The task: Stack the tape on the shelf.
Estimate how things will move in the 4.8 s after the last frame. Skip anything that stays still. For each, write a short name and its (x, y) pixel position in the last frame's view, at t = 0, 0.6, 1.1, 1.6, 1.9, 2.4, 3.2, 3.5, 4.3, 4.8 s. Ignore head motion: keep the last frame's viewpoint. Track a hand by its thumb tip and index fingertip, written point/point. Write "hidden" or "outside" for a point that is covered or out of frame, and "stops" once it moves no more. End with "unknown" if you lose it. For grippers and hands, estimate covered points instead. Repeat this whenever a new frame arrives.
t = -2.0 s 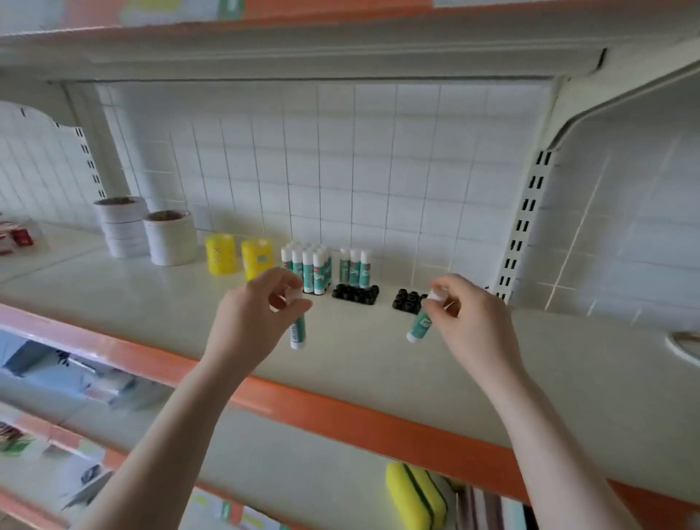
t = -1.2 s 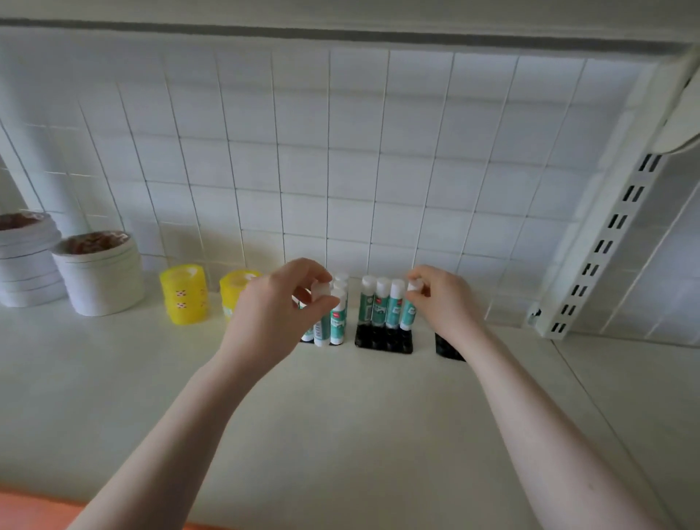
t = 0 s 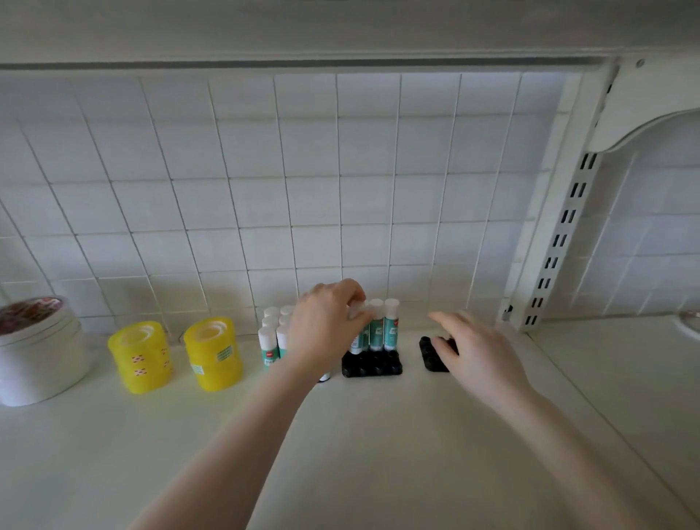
left hand: (367, 304)/(358, 302) (362, 304)/(353, 301) (359, 318)/(349, 322) (351, 310)/(340, 327) (344, 328)/(340, 318) (385, 416)/(370, 372) outside outside outside outside
right hand: (435, 331)/(429, 307) (431, 336)/(423, 313) (432, 337)/(424, 314) (438, 335)/(432, 314) (498, 322)/(494, 312) (614, 466)/(629, 450) outside outside outside outside

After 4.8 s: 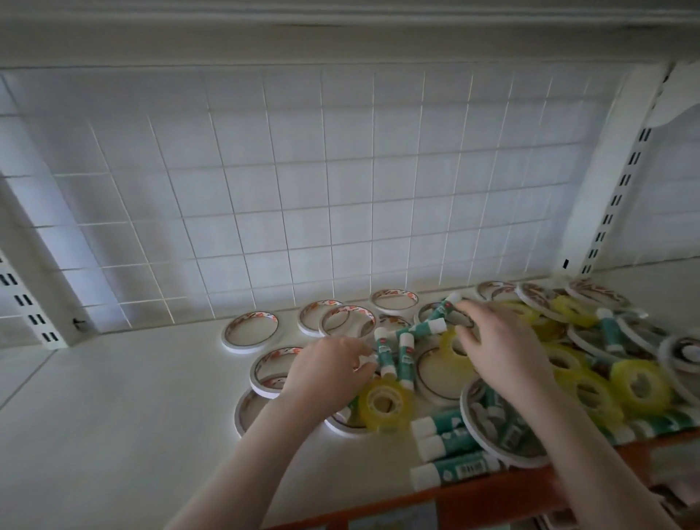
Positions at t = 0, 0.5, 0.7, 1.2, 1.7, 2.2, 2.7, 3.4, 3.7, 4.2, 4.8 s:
green and white glue stick: (357, 396) (344, 385) (340, 383) (320, 358) (72, 422) outside outside outside outside outside outside
green and white glue stick: (424, 329) (422, 329) (420, 331) (432, 311) (245, 358) outside outside outside outside outside outside
left hand: (377, 355)/(378, 346) (355, 344)/(363, 329) (347, 345)/(355, 342) (314, 337)/(313, 328) (70, 392)/(54, 389) outside outside outside outside outside outside
right hand: (457, 317)/(458, 286) (428, 327)/(419, 300) (428, 327)/(420, 307) (440, 300)/(437, 278) (263, 331)/(254, 306) outside outside outside outside outside outside

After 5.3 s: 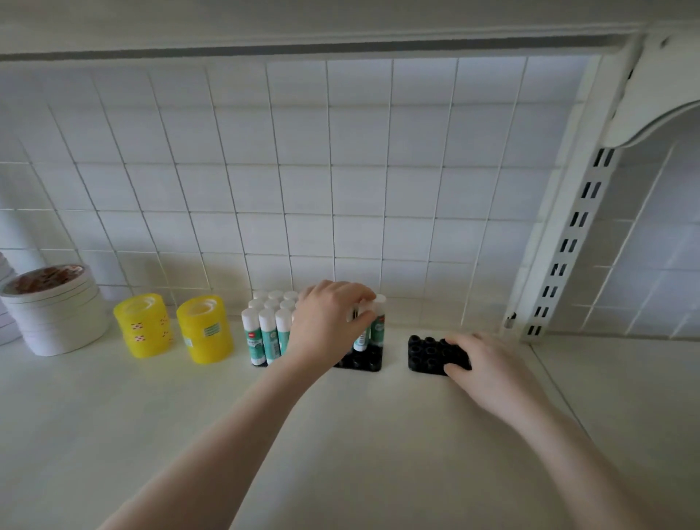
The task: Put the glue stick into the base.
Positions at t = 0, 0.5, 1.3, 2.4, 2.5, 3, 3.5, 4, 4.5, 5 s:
green and white glue stick: outside outside outside outside outside outside outside outside outside (612, 449)
thin white tape roll: outside outside outside outside outside outside outside outside outside (405, 437)
left hand: (370, 306)/(371, 297) (363, 310)/(363, 310) (392, 327)/(387, 292) outside outside outside outside outside outside (475, 528)/(433, 492)
right hand: (444, 353)/(440, 329) (443, 354)/(437, 330) (569, 356)/(560, 328) outside outside outside outside outside outside (603, 415)/(596, 396)

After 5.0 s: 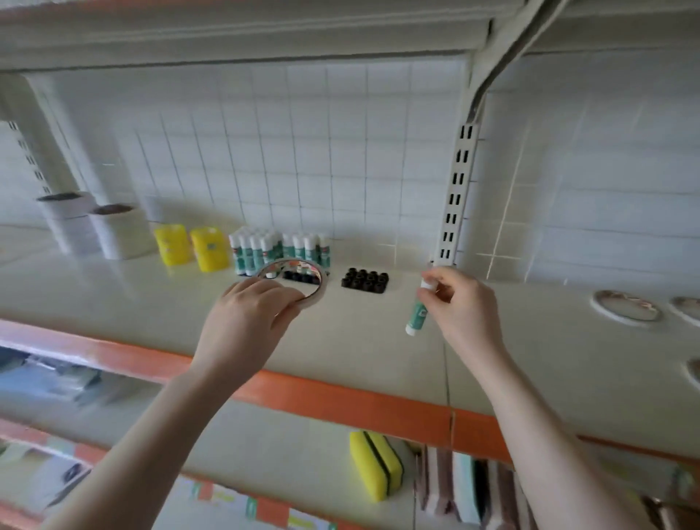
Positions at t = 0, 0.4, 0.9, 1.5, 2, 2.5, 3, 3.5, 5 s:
green and white glue stick: (420, 309) (341, 258) (322, 255) stops
thin white tape roll: (291, 283) (229, 249) (238, 234) (238, 239) (234, 234) (192, 219) (84, 201) (95, 199) (113, 204)
left hand: (297, 304)/(295, 306) (230, 259)/(232, 265) (231, 241)/(237, 246) (229, 245)/(236, 251) (228, 239)/(233, 246) (188, 229)/(195, 233) (72, 214)/(82, 213) (81, 210)/(94, 209) (103, 223)/(113, 206)
right hand: (422, 292)/(421, 281) (340, 241)/(338, 231) (322, 243)/(319, 234) (323, 244)/(321, 241) (323, 247)/(321, 243) (276, 232)/(275, 228) (158, 250)/(167, 251) (156, 270)/(166, 280) (155, 269)/(165, 279)

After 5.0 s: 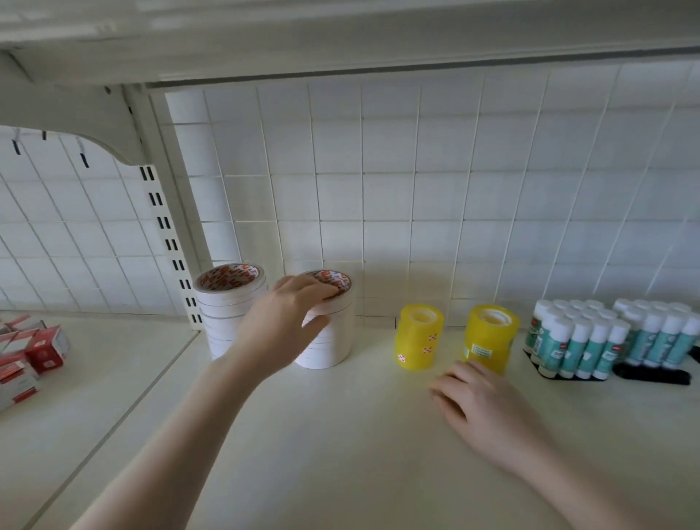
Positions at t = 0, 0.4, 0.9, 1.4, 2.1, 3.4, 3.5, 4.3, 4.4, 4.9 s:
left hand: (323, 319)/(335, 291) (349, 364)/(338, 313) (524, 431)/(506, 371) outside outside outside outside outside outside outside
right hand: (438, 391)/(440, 401) (538, 378)/(542, 374) outside outside outside outside outside outside outside outside

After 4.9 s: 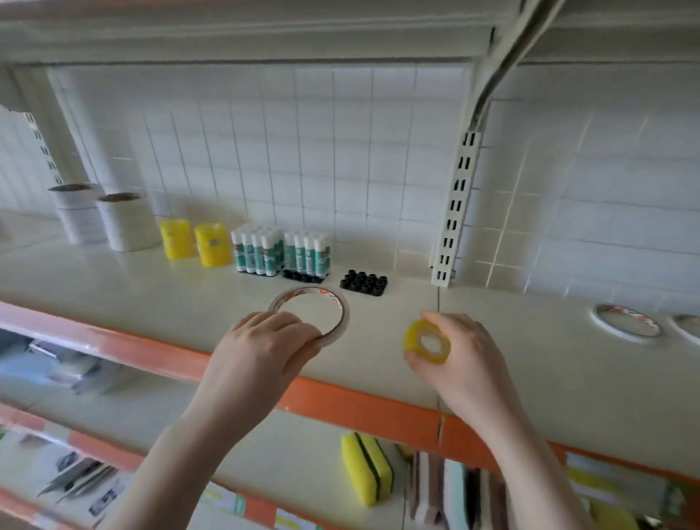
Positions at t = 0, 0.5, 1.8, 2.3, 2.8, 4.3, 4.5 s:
thin white tape roll: (308, 316) (115, 263) (125, 223) (127, 223) (126, 220) (80, 184) (79, 185)
small yellow tape roll: (428, 342) (221, 257) (203, 219) (204, 218) (206, 220) (175, 211) (175, 211)
left hand: (318, 343)/(311, 348) (108, 278)/(113, 286) (105, 228)/(115, 236) (107, 229)/(116, 236) (108, 225)/(116, 232) (66, 186)/(73, 188) (66, 188)/(73, 190)
right hand: (405, 347)/(417, 304) (219, 270)/(231, 244) (200, 234)/(215, 211) (200, 236)/(215, 213) (200, 236)/(218, 210) (122, 264)/(121, 266) (117, 258)/(121, 265)

